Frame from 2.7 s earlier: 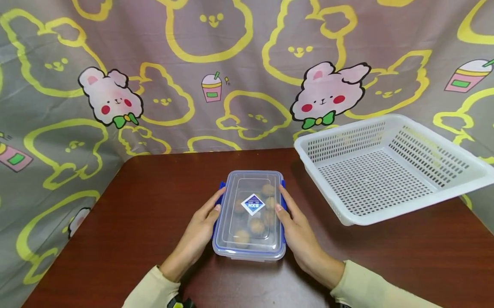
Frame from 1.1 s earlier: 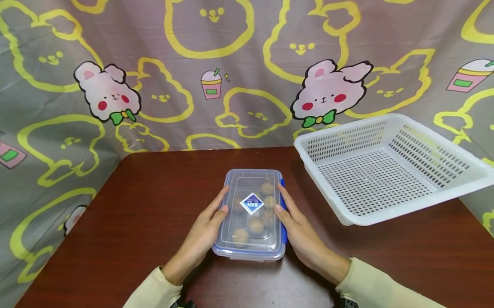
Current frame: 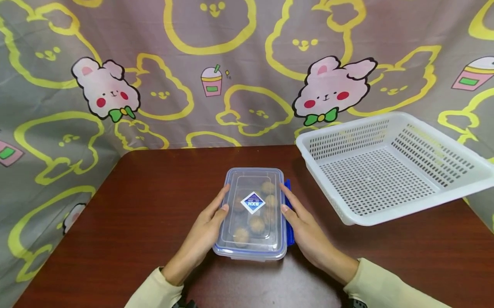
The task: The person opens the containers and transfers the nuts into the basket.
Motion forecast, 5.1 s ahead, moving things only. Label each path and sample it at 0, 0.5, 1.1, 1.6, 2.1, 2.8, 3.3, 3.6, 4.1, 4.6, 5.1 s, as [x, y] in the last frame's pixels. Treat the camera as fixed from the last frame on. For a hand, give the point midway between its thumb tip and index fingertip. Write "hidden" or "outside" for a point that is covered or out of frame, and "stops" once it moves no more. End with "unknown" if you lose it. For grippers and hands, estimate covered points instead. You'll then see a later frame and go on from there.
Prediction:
clear plastic lid with blue seal: [251, 210] [251, 210] [251, 210] [251, 210] [251, 210] [251, 210] [251, 209] [249, 207] [243, 205] [232, 196] [223, 178]
left hand: [228, 195] [227, 195] [225, 196] [218, 194] [220, 199] [225, 198] [224, 197] [222, 195] [213, 195] [201, 192] [188, 188]
right hand: [280, 195] [282, 196] [286, 196] [284, 198] [282, 199] [280, 200] [280, 198] [280, 195] [275, 194] [265, 186] [261, 177]

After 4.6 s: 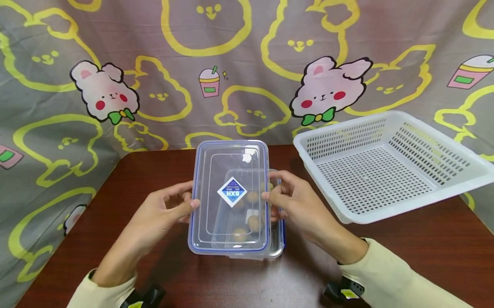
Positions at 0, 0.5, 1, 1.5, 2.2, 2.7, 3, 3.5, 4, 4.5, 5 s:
clear plastic lid with blue seal: [230, 196] [221, 178] [211, 176] [203, 186] [190, 186] [180, 183] [173, 182] [166, 183] [161, 188] [164, 190] [166, 193]
left hand: [200, 192] [186, 188] [178, 188] [172, 186] [157, 181] [147, 181] [141, 180] [138, 181] [137, 187] stops
right hand: [263, 186] [258, 176] [255, 177] [246, 180] [229, 178] [213, 172] [208, 167] [196, 172] [188, 176] [186, 184] [187, 190]

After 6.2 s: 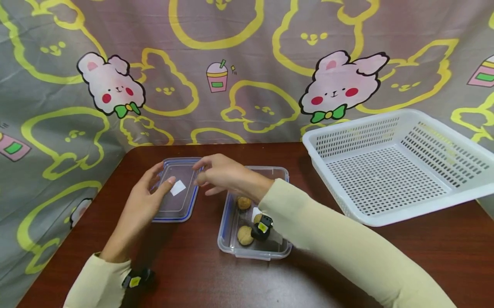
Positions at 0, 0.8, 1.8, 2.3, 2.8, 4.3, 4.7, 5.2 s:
light tan walnut: [245, 235] [245, 235] [245, 235] [239, 234] [237, 233] [236, 231] [235, 227] [245, 209]
left hand: [168, 169] [226, 210] [235, 222] stops
right hand: [193, 176] [241, 209] [240, 228] [237, 229] [236, 231] [233, 234] [233, 230] [242, 213]

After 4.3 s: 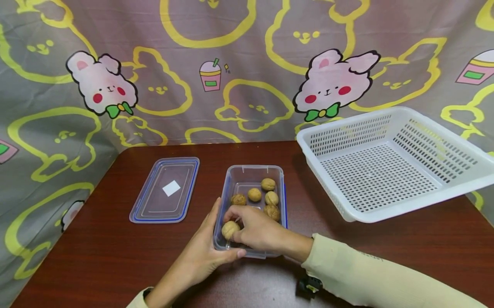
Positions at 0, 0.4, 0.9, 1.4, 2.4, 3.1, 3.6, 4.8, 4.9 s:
light tan walnut: [231, 230] [230, 227] [240, 209] [272, 172] [327, 124] [327, 139] [326, 154] [326, 161] [326, 161]
right hand: [228, 233] [228, 230] [237, 212] [269, 173] [327, 120] [324, 138] [322, 154] [325, 149] [324, 144]

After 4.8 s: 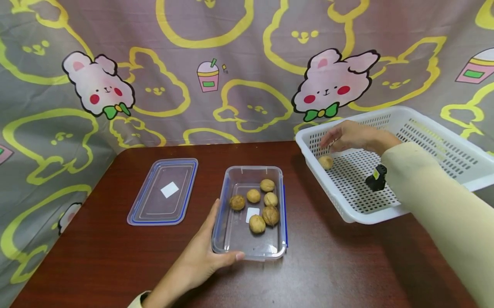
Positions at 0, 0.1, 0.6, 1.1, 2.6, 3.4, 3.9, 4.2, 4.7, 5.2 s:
darker brown walnut: [237, 203] [237, 203] [237, 203] [237, 203] [237, 203] [235, 205] [233, 202] [234, 200] [240, 180] [285, 143]
right hand: [324, 149] [323, 145] [298, 134] [261, 161] [239, 199] [237, 203] [231, 205] [231, 201] [237, 180] [283, 142]

